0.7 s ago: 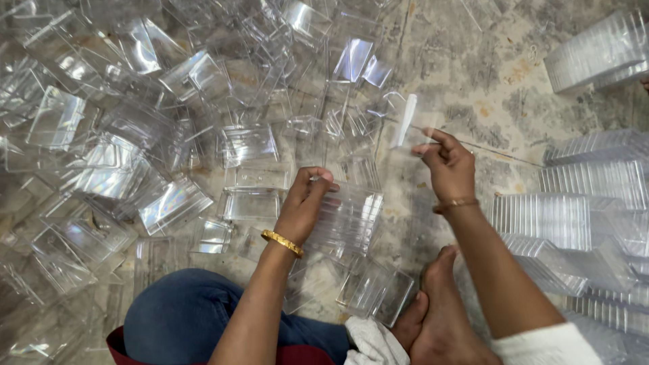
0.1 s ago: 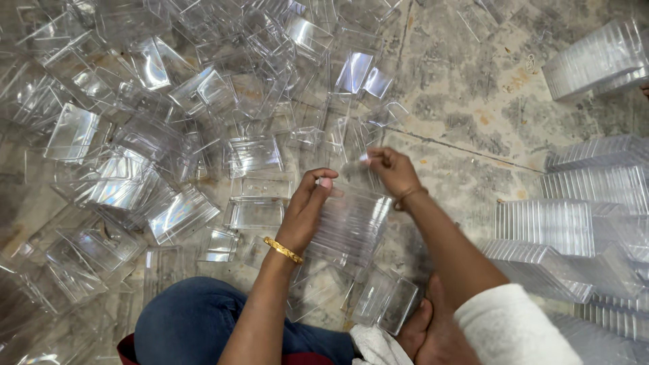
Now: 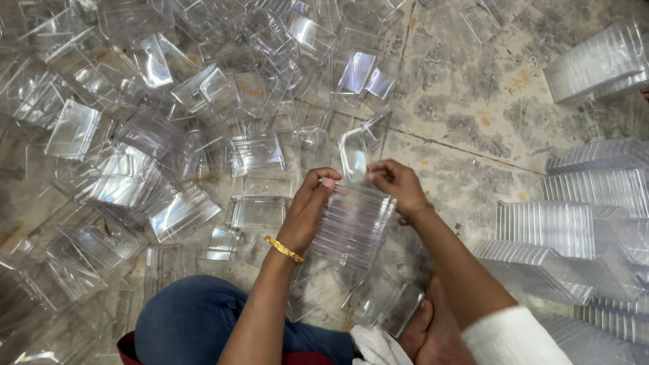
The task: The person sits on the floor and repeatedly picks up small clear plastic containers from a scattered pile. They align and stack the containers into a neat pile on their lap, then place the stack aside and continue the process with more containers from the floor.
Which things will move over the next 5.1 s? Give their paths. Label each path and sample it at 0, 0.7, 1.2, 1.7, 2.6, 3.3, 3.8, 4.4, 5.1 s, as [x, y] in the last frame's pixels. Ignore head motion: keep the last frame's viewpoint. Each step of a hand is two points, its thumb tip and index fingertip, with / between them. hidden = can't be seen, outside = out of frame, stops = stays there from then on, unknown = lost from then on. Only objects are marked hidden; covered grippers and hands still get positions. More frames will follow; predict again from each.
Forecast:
stack of clear plastic containers: [352, 225] [359, 237] [356, 237] [355, 227] [357, 241] [361, 241] [368, 249] [361, 262] [353, 253]
clear plastic container: hidden hidden hidden hidden hidden hidden [383, 200] [383, 222] [498, 273]
left hand: [331, 180]/[339, 179] [357, 199]/[361, 179] [355, 196]/[356, 178] [335, 179]/[342, 165] [347, 184]/[357, 176] [357, 193]/[348, 176] [368, 199]/[363, 201] [382, 229]/[377, 216] [357, 208]/[359, 198]
right hand: [367, 170]/[367, 161] [414, 237]/[396, 220] [380, 247]/[382, 212] [400, 231]/[412, 194] [397, 213]/[384, 211] [401, 206]/[398, 206] [421, 195]/[411, 197] [396, 231]/[395, 212] [516, 287]/[528, 250]

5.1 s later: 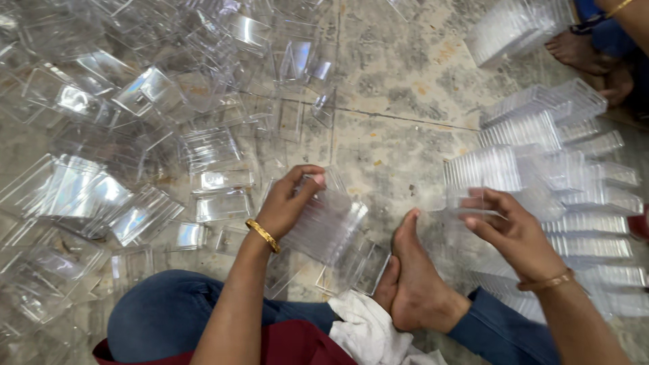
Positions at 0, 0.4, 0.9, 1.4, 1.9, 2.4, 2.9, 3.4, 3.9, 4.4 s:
stack of clear plastic containers: [324, 221] [299, 201] [304, 195] [307, 210] [285, 177] [316, 219] [300, 192] [317, 223] [327, 214] [325, 194]
clear plastic container: [448, 208] [454, 230] [385, 204] stops
clear plastic container: hidden hidden hidden hidden [330, 231] [333, 177] hidden hidden hidden hidden
clear plastic container: hidden [343, 267] [343, 267] [343, 267] [343, 267] [343, 267] [341, 262] [350, 154] hidden hidden
left hand: [320, 178]/[322, 171] [271, 155]/[276, 156] [279, 142]/[286, 146] [298, 153]/[295, 148] [246, 141]/[256, 134] [309, 165]/[309, 145] [274, 147]/[280, 137] [315, 174]/[315, 150] [318, 171]/[321, 151] [289, 156]/[291, 138]
right hand: [468, 221]/[474, 190] [448, 244]/[466, 215] [356, 190]/[371, 158] [364, 135]/[358, 131] [342, 231]/[330, 215] [357, 165]/[344, 160] [359, 274]/[345, 264] [383, 156]/[376, 152] [368, 179]/[361, 165] [345, 221]/[360, 188]

